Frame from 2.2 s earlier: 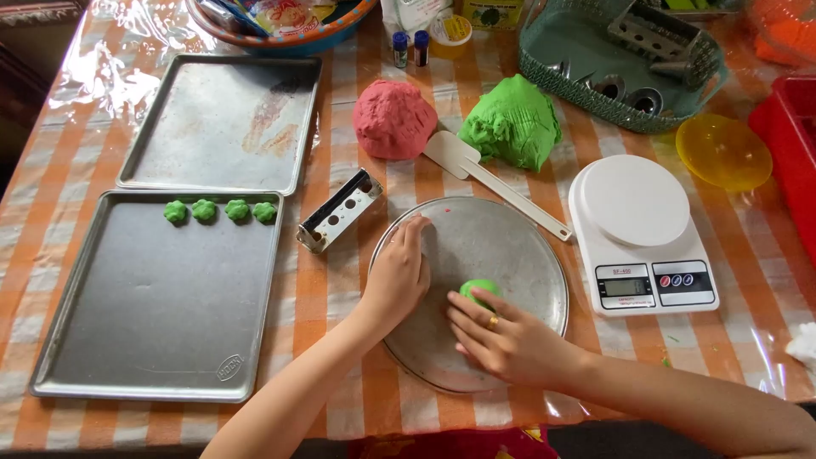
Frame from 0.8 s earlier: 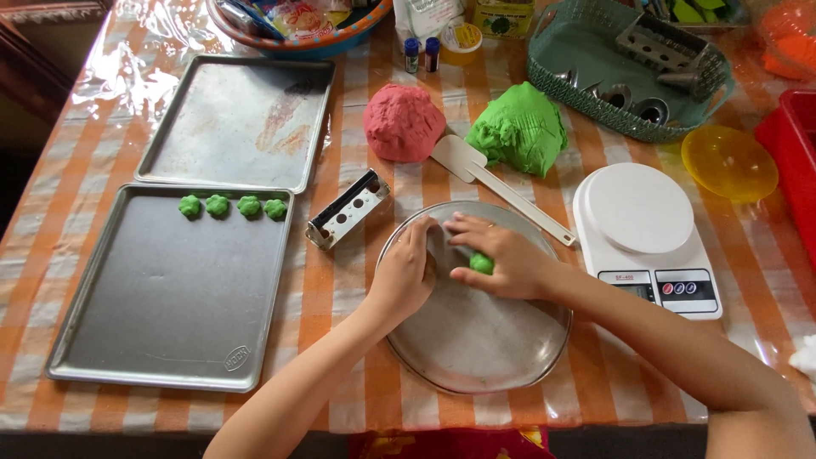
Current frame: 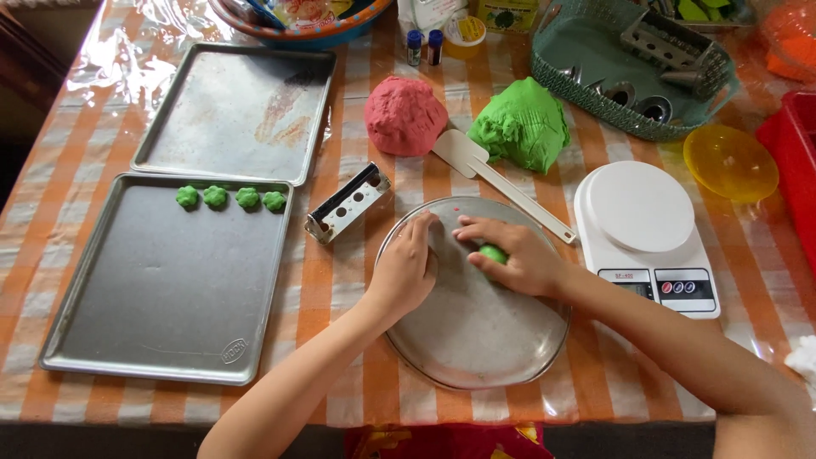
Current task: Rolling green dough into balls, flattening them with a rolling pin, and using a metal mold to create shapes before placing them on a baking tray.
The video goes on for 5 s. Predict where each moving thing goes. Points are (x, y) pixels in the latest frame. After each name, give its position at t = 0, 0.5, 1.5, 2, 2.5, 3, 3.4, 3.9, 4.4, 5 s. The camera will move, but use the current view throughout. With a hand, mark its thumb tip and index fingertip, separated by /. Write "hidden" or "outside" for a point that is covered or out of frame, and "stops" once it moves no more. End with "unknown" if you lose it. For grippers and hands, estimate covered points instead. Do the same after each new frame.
small piece of green dough: (493, 256) (501, 291) (481, 305) (481, 305) (481, 305) (481, 305) (481, 305) (481, 305) (471, 306) (467, 287)
steel rolling pin: hidden hidden hidden hidden hidden outside (460, 312) (484, 307) (478, 314) (473, 288)
left hand: (424, 256)/(435, 219) (427, 253)/(437, 219) (414, 253)/(435, 221) (413, 254)/(435, 220) (413, 251)/(434, 221) (423, 249)/(440, 235) (515, 303)/(524, 295) (459, 319)/(406, 303) (437, 327)/(399, 313) (419, 269)/(408, 250)
right hand: (471, 255)/(459, 236) (502, 331)/(491, 321) (493, 362)/(499, 305) (702, 215)/(728, 180) outside outside (553, 342)/(554, 312) (533, 336)/(564, 309) (519, 324)/(544, 316) (516, 265)/(524, 255)

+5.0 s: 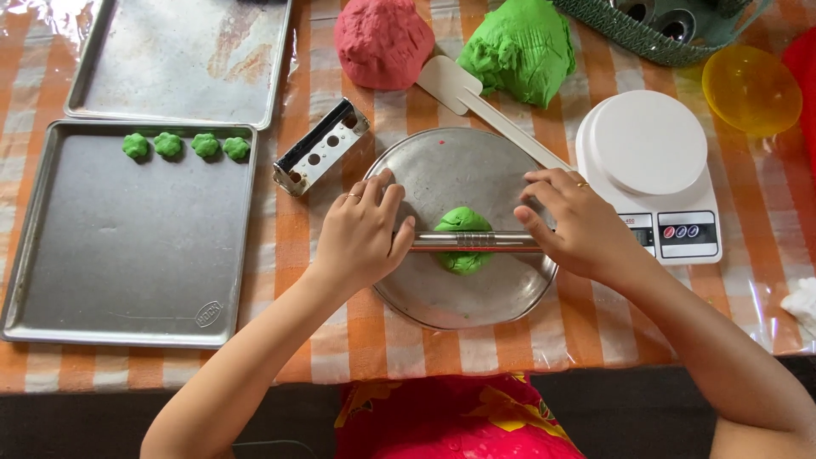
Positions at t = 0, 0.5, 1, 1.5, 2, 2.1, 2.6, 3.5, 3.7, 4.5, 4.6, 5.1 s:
small piece of green dough: (463, 240) (464, 230) (463, 221) (462, 217) (461, 215) (461, 213) (463, 222) (463, 213) (461, 214) (465, 222) stops
steel rolling pin: (469, 241) (471, 216) (467, 191) (464, 178) (464, 174) (463, 174) (466, 195) (465, 160) (463, 157) (464, 204) (467, 207) (471, 224)
left hand: (410, 222)/(397, 201) (387, 183)/(391, 170) (387, 149)/(395, 140) (381, 119)/(389, 116) (388, 125)/(394, 120) (387, 145)/(395, 129) (403, 189)/(401, 156) (395, 125)/(405, 102) (388, 124)/(408, 98) (397, 193)/(401, 180) (396, 198)/(400, 187) (433, 284)/(407, 211)
right hand: (517, 214)/(525, 202) (527, 167)/(536, 186) (526, 121)/(545, 138) (528, 86)/(550, 115) (530, 74)/(550, 109) (531, 86)/(551, 117) (508, 143)/(518, 138) (519, 73)/(532, 88) (524, 57)/(541, 78) (511, 174)/(522, 177) (509, 190)/(523, 183) (512, 303)/(529, 211)

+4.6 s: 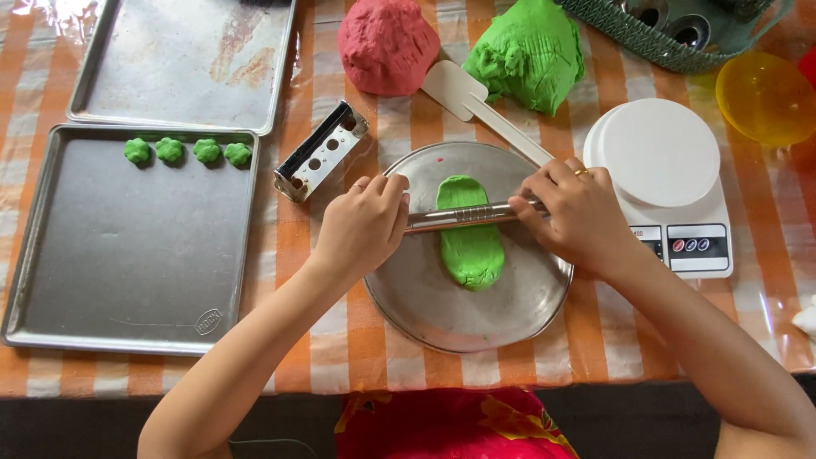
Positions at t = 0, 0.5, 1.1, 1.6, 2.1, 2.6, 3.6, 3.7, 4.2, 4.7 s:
small piece of green dough: (469, 233) (472, 237) (472, 239) (472, 241) (468, 235) (470, 243) (477, 252) stops
steel rolling pin: (471, 215) (474, 235) (478, 259) (479, 266) (477, 266) (476, 287) (480, 317) (480, 319) (479, 300) (479, 310)
left hand: (398, 206)/(403, 195) (435, 296)/(409, 220) (436, 331)/(416, 258) (393, 284)/(413, 268) (416, 236)/(404, 239) (417, 276)/(417, 235) (410, 328)/(422, 296) (408, 333)/(422, 300) (426, 293)/(422, 253) (431, 316)/(429, 270)
right hand: (514, 199)/(529, 191) (515, 315)/(534, 222) (515, 318)/(534, 237) (530, 308)/(538, 267) (536, 242)/(573, 271) (539, 293)/(556, 279) (555, 341)/(549, 323) (557, 344)/(549, 326) (539, 321)/(542, 279) (549, 322)/(538, 294)

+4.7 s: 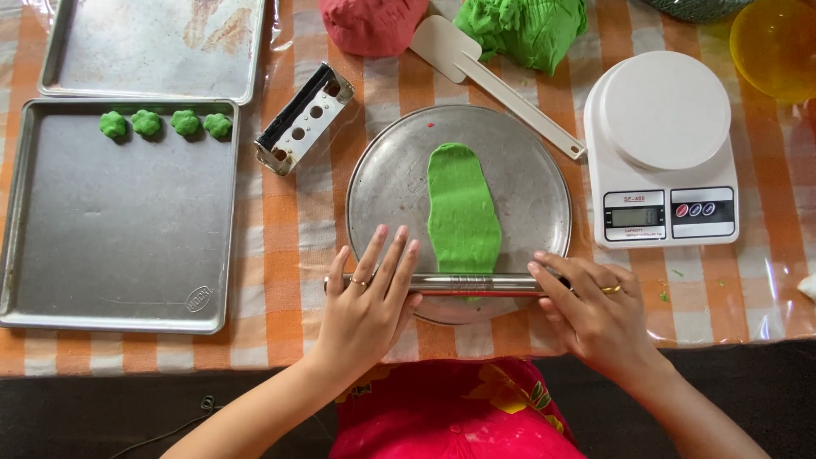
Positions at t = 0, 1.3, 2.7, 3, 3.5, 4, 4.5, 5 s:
steel rolling pin: (471, 284) (472, 297) (467, 220) (467, 222) (467, 238) (468, 238) (469, 263) (468, 292)
left hand: (421, 292)/(418, 245) (417, 324)/(424, 281) (400, 257)/(414, 218) (406, 257)/(415, 216) (419, 299)/(414, 230) (431, 215)/(415, 138) (443, 289)/(425, 206) (415, 310)/(425, 270)
right hand: (542, 296)/(531, 267) (548, 314)/(548, 298) (540, 256)/(533, 215) (541, 258)/(534, 220) (527, 291)/(534, 243) (518, 225)/(525, 165) (510, 292)/(528, 219) (535, 314)/(531, 285)

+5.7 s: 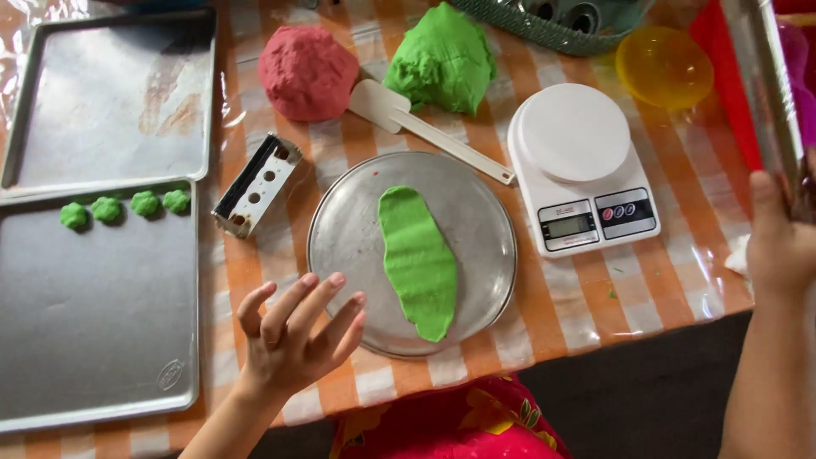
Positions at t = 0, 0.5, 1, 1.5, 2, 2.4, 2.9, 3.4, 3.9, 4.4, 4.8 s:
small piece of green dough: (420, 263) (420, 263) (420, 263) (398, 250) (370, 264) (357, 258) (366, 250) (424, 255) (440, 256) stops
round steel plate: (412, 254) (412, 254) (412, 254) (388, 243) (359, 261) (349, 265) (376, 262) (424, 259) stops
metal mold with black handle: (258, 186) (258, 186) (252, 181) (260, 171) (229, 170) (226, 170) (222, 173) (240, 180) (433, 230) (449, 243) (449, 243)
left hand: (359, 307)/(358, 300) (338, 297)/(337, 275) (260, 199)/(239, 160) (246, 177)/(247, 150) (210, 179)/(203, 148) (204, 184)/(203, 154) (207, 182)/(200, 153) (222, 183)/(224, 156) (438, 234)/(413, 223) (441, 248)/(427, 241) (438, 248)/(433, 235)

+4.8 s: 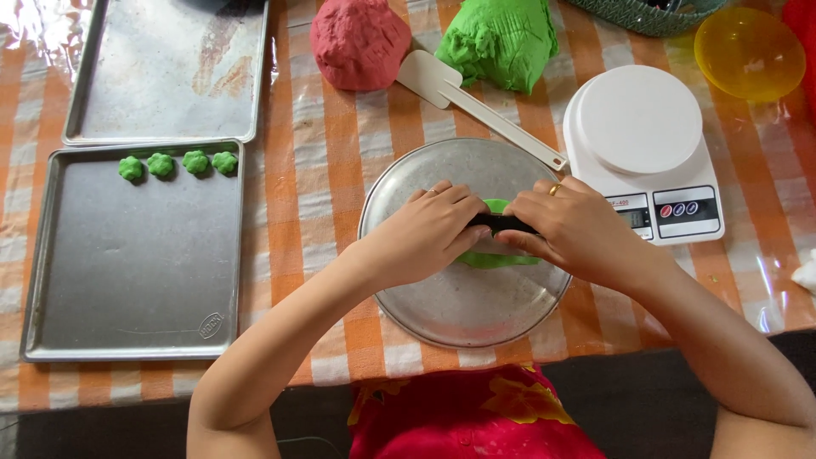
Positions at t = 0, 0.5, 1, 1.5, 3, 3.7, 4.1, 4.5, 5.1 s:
metal mold with black handle: (495, 228) (492, 232) (486, 235) (481, 237) (442, 231) (428, 240) (418, 248) (431, 240) (437, 238)
left hand: (484, 231)/(478, 219) (482, 240)/(471, 229) (473, 173)/(483, 142) (471, 191)/(478, 174) (406, 178)/(410, 145) (298, 150)/(290, 146) (292, 143)/(290, 138) (299, 145)/(291, 141) (315, 148)/(303, 145)
right hand: (500, 239)/(509, 216) (495, 239)/(515, 219) (506, 159)/(492, 147) (498, 174)/(490, 165) (432, 136)/(421, 116) (359, 182)/(368, 179) (343, 186)/(348, 166) (332, 206)/(348, 169) (375, 204)/(388, 156)

